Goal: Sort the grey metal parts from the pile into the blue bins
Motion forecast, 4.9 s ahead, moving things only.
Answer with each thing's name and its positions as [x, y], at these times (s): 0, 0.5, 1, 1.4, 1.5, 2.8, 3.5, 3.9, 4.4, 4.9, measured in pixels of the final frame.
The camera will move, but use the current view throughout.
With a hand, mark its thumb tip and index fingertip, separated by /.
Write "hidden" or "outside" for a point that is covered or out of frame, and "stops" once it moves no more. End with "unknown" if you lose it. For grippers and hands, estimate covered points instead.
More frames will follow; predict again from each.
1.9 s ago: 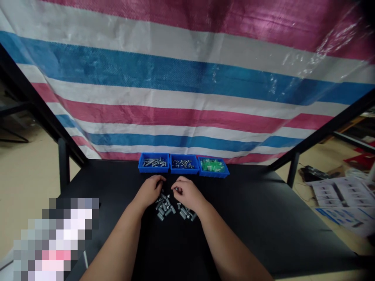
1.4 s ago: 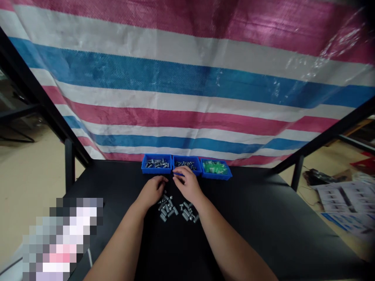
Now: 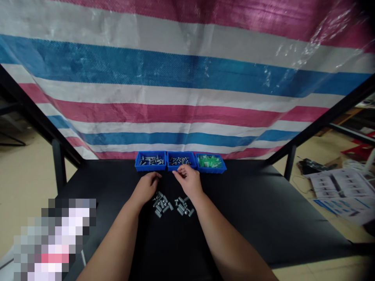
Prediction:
small metal screw: [174, 172] [197, 180] [197, 180] [197, 180] [197, 180] [189, 173] hidden hidden hidden hidden
right hand: [174, 172]/[176, 172] [162, 194]/[158, 192] [174, 189]/[169, 189] [164, 175]/[166, 165] [176, 175]/[174, 174] [184, 177]/[184, 175] [183, 191]/[181, 188] [185, 174]/[186, 176] [179, 197]/[175, 197] [183, 193]/[181, 192]

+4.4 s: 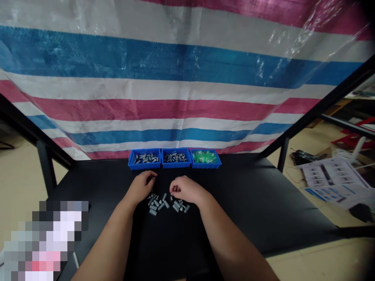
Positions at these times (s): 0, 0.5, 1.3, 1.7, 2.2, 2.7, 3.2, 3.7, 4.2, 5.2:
right hand: [174, 194]/[171, 194] [179, 190]/[176, 189] [177, 162]/[178, 160] [179, 158]/[178, 155] [179, 161]/[177, 158] [173, 150]/[173, 152] [179, 158]/[177, 156] [178, 159]/[176, 157] [171, 153]/[170, 154] [178, 186]/[177, 185]

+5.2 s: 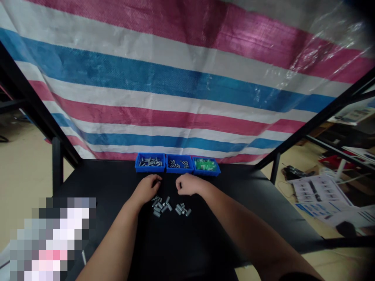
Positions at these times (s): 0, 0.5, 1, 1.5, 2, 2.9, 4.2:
right hand: [181, 190]/[180, 189] [178, 190]/[174, 186] [188, 185]/[184, 183] [187, 182]/[183, 180] [183, 187]/[181, 184] [172, 200]/[167, 198] [188, 214]/[188, 206]

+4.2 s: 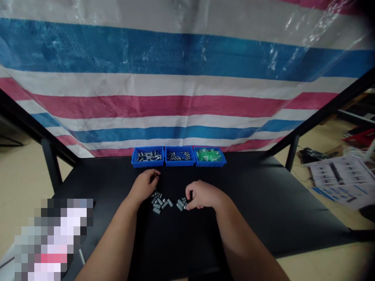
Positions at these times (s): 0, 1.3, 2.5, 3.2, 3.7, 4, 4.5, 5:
pile of grey metal parts: [166, 203] [166, 203] [170, 181] [171, 183] stops
small metal screw: hidden hidden hidden hidden hidden hidden [174, 180] [180, 165]
left hand: [158, 177]/[161, 175] [146, 173]/[148, 172] [147, 197]/[143, 189] [158, 180]/[160, 177] [160, 185]/[162, 184] [160, 183]/[162, 184] [161, 180]/[163, 181] [158, 180]/[159, 176]
right hand: [190, 211]/[191, 202] [175, 195]/[177, 176] [174, 183]/[174, 174] [180, 179]/[177, 177] [182, 177]/[180, 177] [183, 175]/[181, 171] [175, 182]/[171, 176] [179, 169]/[181, 164]

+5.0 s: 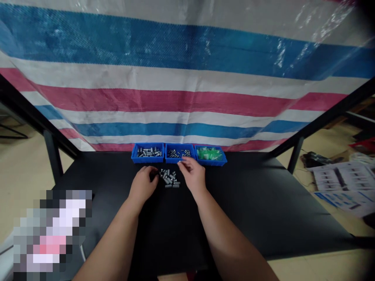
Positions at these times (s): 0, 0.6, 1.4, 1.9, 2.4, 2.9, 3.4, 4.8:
left hand: [157, 175]/[158, 171] [160, 176]/[159, 174] [162, 173]/[160, 173] [170, 175]/[170, 176] [160, 168]/[159, 174] [157, 167]/[158, 171] [157, 167]/[158, 171] [153, 166]/[155, 170]
right hand: [179, 165]/[181, 160] [178, 175]/[173, 169] [180, 167]/[179, 162] [171, 179]/[170, 177] [182, 168]/[181, 162] [183, 178]/[180, 178] [180, 184]/[176, 181] [177, 186]/[171, 182]

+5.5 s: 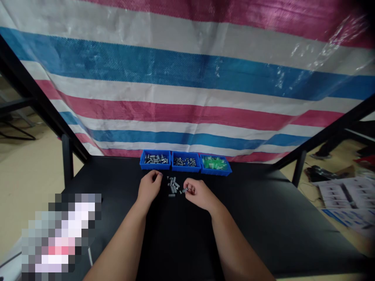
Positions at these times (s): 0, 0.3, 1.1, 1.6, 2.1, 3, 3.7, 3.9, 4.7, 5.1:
small metal screw: hidden hidden hidden hidden hidden hidden [177, 187] [177, 187] [182, 172] hidden
left hand: [162, 174]/[162, 178] [159, 172]/[160, 176] [155, 170]/[156, 174] [156, 171]/[157, 175] [152, 170]/[155, 174] [152, 170]/[154, 174] [156, 171]/[158, 175] stops
right hand: [188, 194]/[185, 192] [182, 191]/[179, 190] [179, 187]/[177, 185] [187, 183]/[183, 182] [187, 191]/[184, 190] [178, 179]/[179, 169] [182, 194]/[185, 195] [186, 173]/[186, 167] [182, 177]/[183, 175] [179, 187]/[175, 183]

